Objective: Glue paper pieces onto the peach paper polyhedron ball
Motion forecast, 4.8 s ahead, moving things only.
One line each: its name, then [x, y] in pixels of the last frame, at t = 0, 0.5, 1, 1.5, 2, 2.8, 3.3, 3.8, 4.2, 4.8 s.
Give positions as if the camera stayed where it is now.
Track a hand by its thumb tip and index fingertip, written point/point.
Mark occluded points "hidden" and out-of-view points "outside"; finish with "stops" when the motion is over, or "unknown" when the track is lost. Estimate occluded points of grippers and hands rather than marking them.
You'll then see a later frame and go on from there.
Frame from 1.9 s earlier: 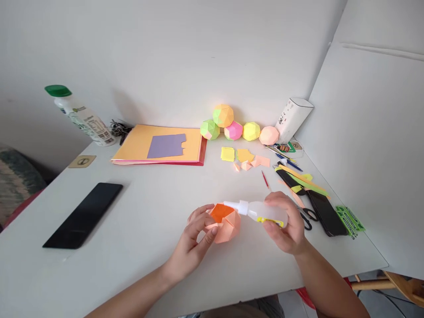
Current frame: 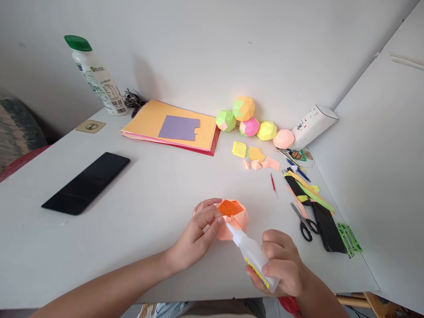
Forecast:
white glue bottle with yellow label: [255, 257] [252, 256] [252, 256] [251, 259] [251, 258] [249, 258] [248, 261] [250, 259] [251, 258] [276, 203]
right hand: [255, 261]/[265, 276] [254, 262]/[265, 283] [253, 262]/[264, 286] [253, 263]/[260, 284] [255, 263]/[259, 284] [252, 266]/[255, 289] [250, 266]/[259, 295] [251, 265]/[259, 289] [253, 265]/[261, 288] [287, 201]/[280, 198]

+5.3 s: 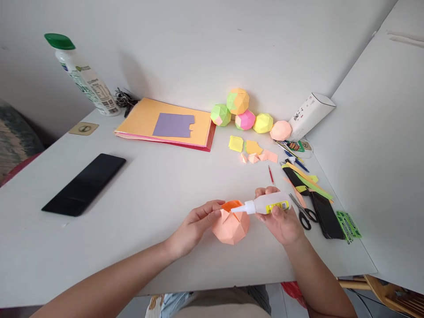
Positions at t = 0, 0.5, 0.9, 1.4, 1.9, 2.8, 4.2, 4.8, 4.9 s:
unfinished peach paper polyhedron ball: [231, 223] [231, 225] [231, 225] [232, 225] [232, 225] [232, 225] [232, 225] [237, 233] [237, 234]
white glue bottle with yellow label: [266, 204] [260, 231] [258, 239] [259, 239] [260, 240] [260, 244] [271, 198] [256, 192] [256, 191]
left hand: [221, 209]/[229, 213] [224, 211]/[230, 219] [224, 213]/[228, 224] [225, 214]/[226, 226] [224, 214]/[225, 227] [224, 213]/[226, 226] [223, 212]/[226, 225] [228, 233]/[231, 246] [228, 233]/[232, 246]
right hand: [272, 209]/[266, 197] [259, 247]/[263, 225] [251, 248]/[258, 232] [251, 246]/[258, 232] [252, 247]/[258, 233] [248, 249]/[258, 236] [273, 204]/[277, 194] [254, 196]/[256, 199] [257, 195]/[256, 198]

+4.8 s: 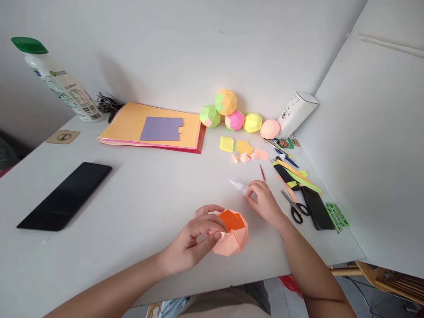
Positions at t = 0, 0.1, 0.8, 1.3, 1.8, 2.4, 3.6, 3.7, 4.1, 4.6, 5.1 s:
left hand: [221, 233]/[224, 246] [221, 233]/[225, 246] [222, 234]/[229, 244] [224, 235]/[228, 246] [224, 234]/[229, 245] [224, 236]/[229, 246] [224, 237]/[228, 247] [223, 237]/[228, 247] [224, 238]/[229, 248] [225, 242]/[228, 250] [229, 245]/[232, 253]
right hand: [247, 195]/[249, 198] [249, 193]/[248, 196] [234, 235]/[233, 234] [237, 234]/[229, 236] [238, 233]/[230, 236] [240, 234]/[231, 236] [243, 232]/[236, 241] [243, 232]/[237, 242] [243, 236]/[240, 246] [239, 237]/[236, 245] [236, 236]/[233, 246]

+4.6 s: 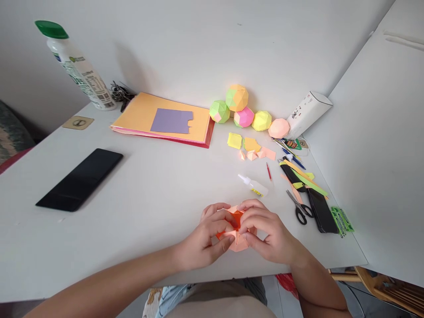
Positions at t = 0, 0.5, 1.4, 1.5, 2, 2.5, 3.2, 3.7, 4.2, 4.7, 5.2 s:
unfinished peach paper polyhedron ball: [237, 229] [237, 230] [237, 230] [237, 230] [237, 231] [235, 233] [230, 236] [230, 240] [233, 242] [240, 245] [235, 223]
left hand: [230, 235]/[234, 244] [234, 239]/[237, 247] [235, 236]/[233, 246] [236, 234]/[234, 247] [238, 232]/[233, 247] [235, 235]/[222, 247] [234, 226]/[225, 243] [227, 218]/[235, 235] [207, 205]/[222, 219] [231, 279]/[235, 207] [226, 237]/[232, 202]
right hand: [245, 232]/[242, 239] [243, 231]/[240, 240] [241, 228]/[239, 239] [242, 228]/[239, 238] [241, 228]/[239, 239] [247, 222]/[241, 213] [233, 223]/[229, 216] [233, 226]/[228, 221] [232, 244]/[228, 224] [245, 232]/[246, 231] [241, 229]/[243, 232]

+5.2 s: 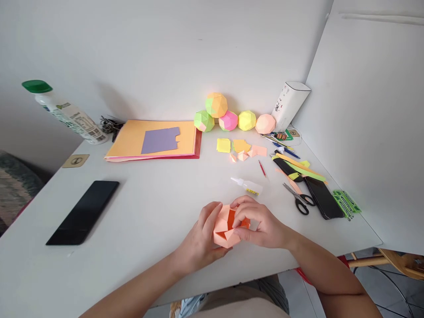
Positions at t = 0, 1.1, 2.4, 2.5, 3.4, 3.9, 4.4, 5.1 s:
unfinished peach paper polyhedron ball: [230, 226] [229, 226] [237, 257] [237, 256] [231, 229] [229, 229] [226, 227] [225, 227]
white glue bottle with yellow label: [249, 187] [249, 187] [249, 187] [249, 187] [249, 187] [256, 184] [263, 213] [263, 217]
left hand: [227, 242]/[223, 206] [229, 237]/[229, 211] [225, 288]/[241, 229] [224, 285]/[239, 225] [235, 253]/[228, 209] [233, 249]/[228, 210] [232, 245]/[226, 208] [233, 243]/[227, 208]
right hand: [235, 231]/[237, 234] [229, 227]/[230, 233] [236, 232]/[231, 235] [239, 229]/[231, 235] [248, 206]/[244, 203] [256, 188]/[257, 179] [269, 212]/[268, 207] [267, 216]/[272, 214]

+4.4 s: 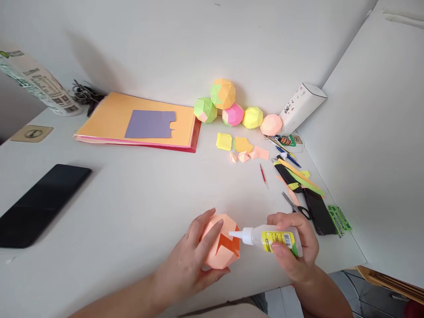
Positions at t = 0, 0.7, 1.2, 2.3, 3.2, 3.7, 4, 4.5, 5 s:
unfinished peach paper polyhedron ball: [220, 241] [219, 242] [221, 243] [221, 244] [219, 241] [213, 239] stops
white glue bottle with yellow label: [272, 239] [270, 243] [270, 244] [269, 251] [284, 274] [264, 276] [263, 276] [260, 280] [258, 282]
left hand: [223, 260]/[223, 221] [225, 259]/[225, 223] [224, 260]/[226, 224] [227, 259]/[227, 229] [223, 257]/[222, 220] [217, 248]/[220, 226] stops
right hand: [277, 238]/[278, 233] [275, 244]/[281, 242] [275, 246]/[282, 244] [270, 252]/[279, 247] [284, 277]/[301, 267] [265, 277]/[275, 281] [263, 275]/[272, 279] [260, 282]/[267, 292] [260, 282]/[270, 294]

